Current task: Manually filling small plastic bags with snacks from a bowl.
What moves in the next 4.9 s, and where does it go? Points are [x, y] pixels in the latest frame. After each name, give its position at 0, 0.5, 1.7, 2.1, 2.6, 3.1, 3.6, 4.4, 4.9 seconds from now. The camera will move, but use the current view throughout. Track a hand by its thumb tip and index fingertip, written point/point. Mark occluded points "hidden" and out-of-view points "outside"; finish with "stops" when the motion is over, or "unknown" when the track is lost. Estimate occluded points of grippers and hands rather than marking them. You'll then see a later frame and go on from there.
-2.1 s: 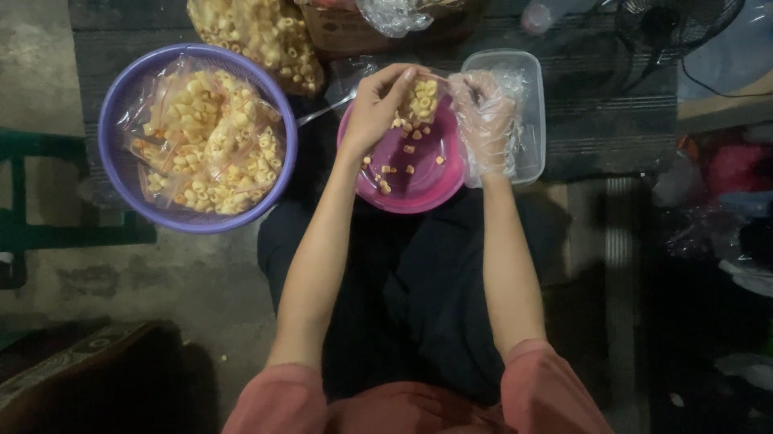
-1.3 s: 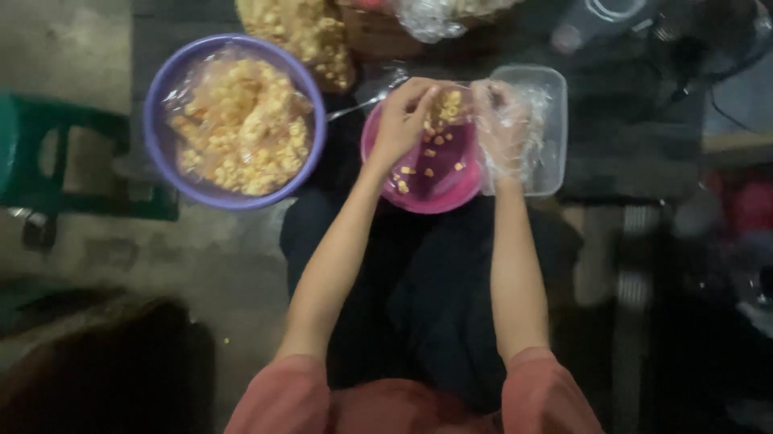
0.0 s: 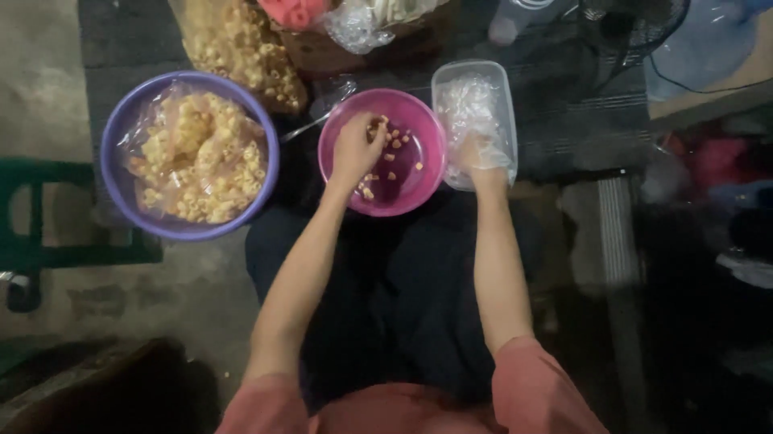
small clear plastic snack bag: [332, 94] [332, 94] [332, 94] [324, 104] [331, 84] [375, 124] [386, 140] [392, 122] [387, 121]
left hand: [388, 124]/[384, 121] [403, 140]/[402, 136] [334, 97]/[324, 95] [293, 103]/[294, 99] [333, 94]/[313, 89] [365, 119]/[370, 107] [380, 132]/[391, 130] [367, 109]/[380, 115] [363, 103]/[376, 111]
right hand: [448, 108]/[448, 110] [421, 102]/[422, 101] [359, 96]/[371, 105] [343, 116]/[346, 113] [363, 91]/[353, 88] [390, 129]/[387, 113] [388, 131]/[386, 123] [417, 122]/[412, 121] [410, 113]/[405, 120]

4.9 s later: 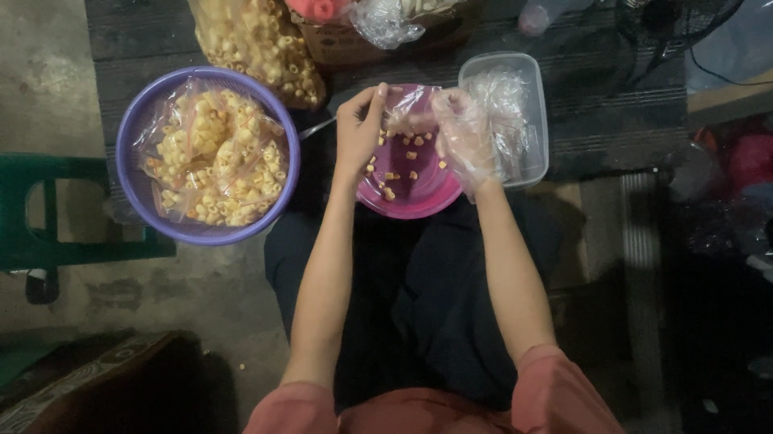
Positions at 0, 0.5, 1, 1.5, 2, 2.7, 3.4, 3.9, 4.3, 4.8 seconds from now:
small clear plastic snack bag: [409, 108] [405, 102] [407, 135] [375, 115] [374, 118] [384, 111] [396, 113] [409, 130] [403, 128] [379, 101]
left hand: [384, 89]/[397, 98] [367, 84]/[372, 73] [410, 127]/[415, 139] [370, 83]/[391, 101] [361, 82]/[388, 86] [379, 94]/[389, 79] [404, 128]/[400, 97] [415, 150]/[419, 114] [422, 149]/[423, 106] [390, 97]/[385, 77]
right hand: [435, 100]/[430, 108] [437, 103]/[431, 88] [417, 146]/[409, 127] [433, 112]/[430, 102] [387, 192]/[382, 161] [399, 172]/[394, 166] [428, 146]/[423, 144] [431, 134]/[426, 110] [414, 128]/[414, 126] [401, 161]/[400, 141]

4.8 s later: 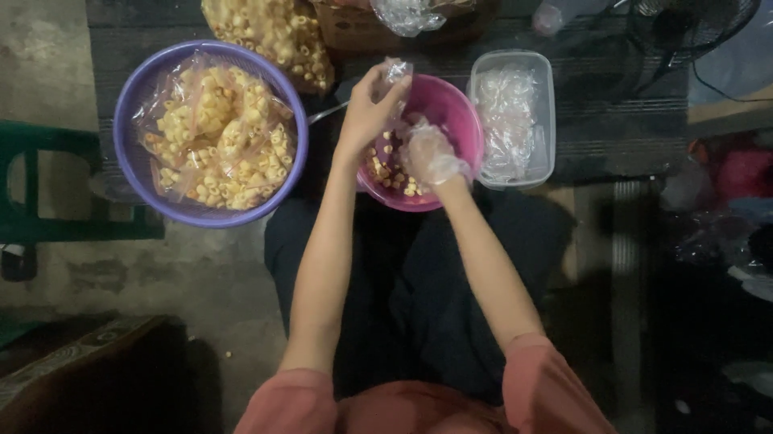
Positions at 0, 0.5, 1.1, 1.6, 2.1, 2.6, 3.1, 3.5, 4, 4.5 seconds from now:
small clear plastic snack bag: [395, 87] [395, 86] [409, 101] [418, 115] [425, 88] [428, 90] [426, 90] [427, 91] [429, 103] [418, 133]
left hand: [407, 84]/[401, 63] [411, 87]/[402, 61] [415, 121]/[414, 82] [423, 132]/[423, 96] [426, 102]/[403, 55] [411, 88]/[420, 83] [416, 93]/[419, 84] [425, 106]/[420, 85] [423, 98]/[423, 102] [434, 106]/[435, 105]
right hand: [408, 151]/[408, 131] [400, 148]/[396, 132] [450, 116]/[448, 100] [447, 119]/[444, 83] [444, 103]/[441, 94] [439, 109]/[440, 93] [438, 106]/[438, 99] [445, 110]/[444, 103] [450, 115]/[447, 105] [437, 123]/[431, 110]

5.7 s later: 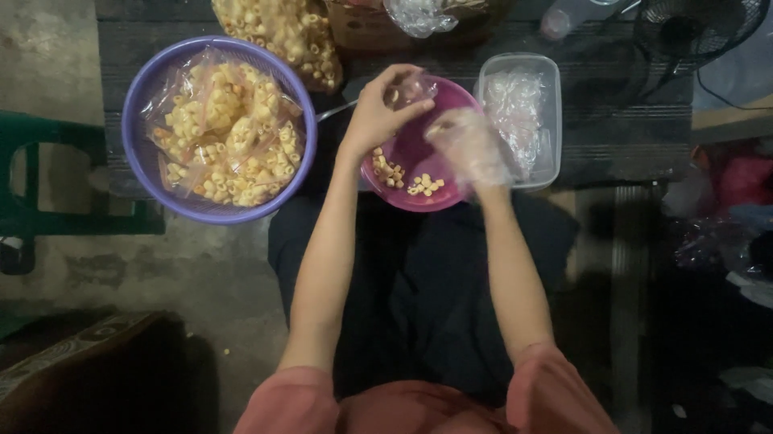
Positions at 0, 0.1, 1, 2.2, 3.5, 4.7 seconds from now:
small clear plastic snack bag: [411, 90] [414, 96] [426, 92] [434, 92] [399, 99] [424, 103]
left hand: [429, 109]/[422, 72] [432, 118]/[427, 79] [437, 113]/[410, 53] [425, 93]/[432, 91] [381, 61]/[424, 64] [439, 113]/[440, 95]
right hand: [436, 138]/[434, 131] [455, 115]/[460, 101] [444, 105]/[442, 98] [451, 106]/[455, 95] [399, 169]/[390, 160] [463, 101]/[467, 88]

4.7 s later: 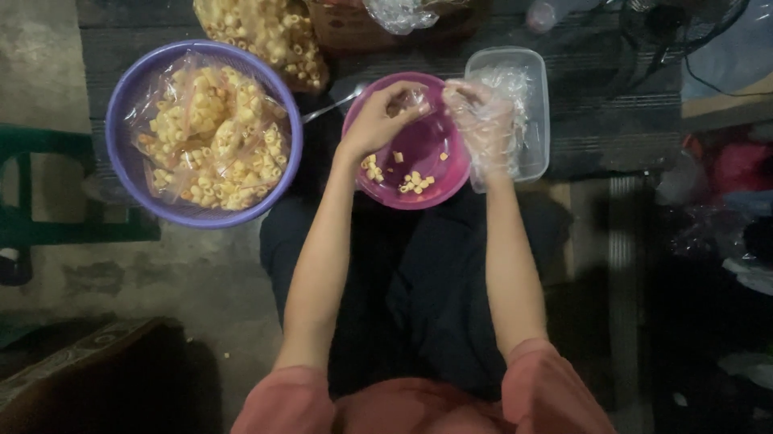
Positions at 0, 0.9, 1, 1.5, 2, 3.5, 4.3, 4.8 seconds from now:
left hand: [423, 112]/[424, 93] [405, 91]/[409, 82] [407, 94]/[408, 79] [417, 107]/[415, 92] [400, 84]/[415, 84] [421, 111]/[419, 79] [424, 109]/[426, 84] [406, 89]/[425, 93]
right hand: [446, 99]/[449, 85] [444, 100]/[441, 95] [441, 102]/[439, 97] [442, 99]/[439, 94] [431, 98]/[430, 75] [457, 91]/[466, 73] [436, 109]/[428, 98] [430, 105]/[427, 104]

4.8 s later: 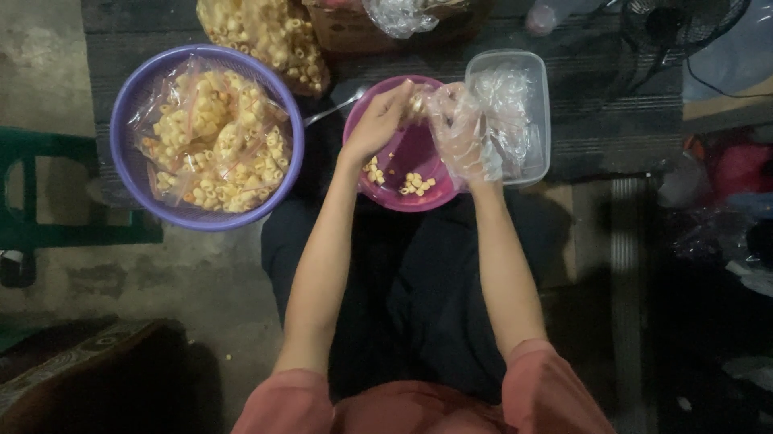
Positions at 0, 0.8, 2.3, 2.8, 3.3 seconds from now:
small clear plastic snack bag: [418, 105] [423, 117] [385, 98] [396, 100] [408, 111]
left hand: [408, 89]/[428, 93] [420, 104]/[427, 114] [361, 63]/[402, 61] [399, 84]/[406, 62] [420, 127]/[421, 96]
right hand: [432, 105]/[429, 104] [446, 107]/[441, 102] [418, 171]/[421, 173] [418, 149]/[419, 144] [437, 113]/[434, 93]

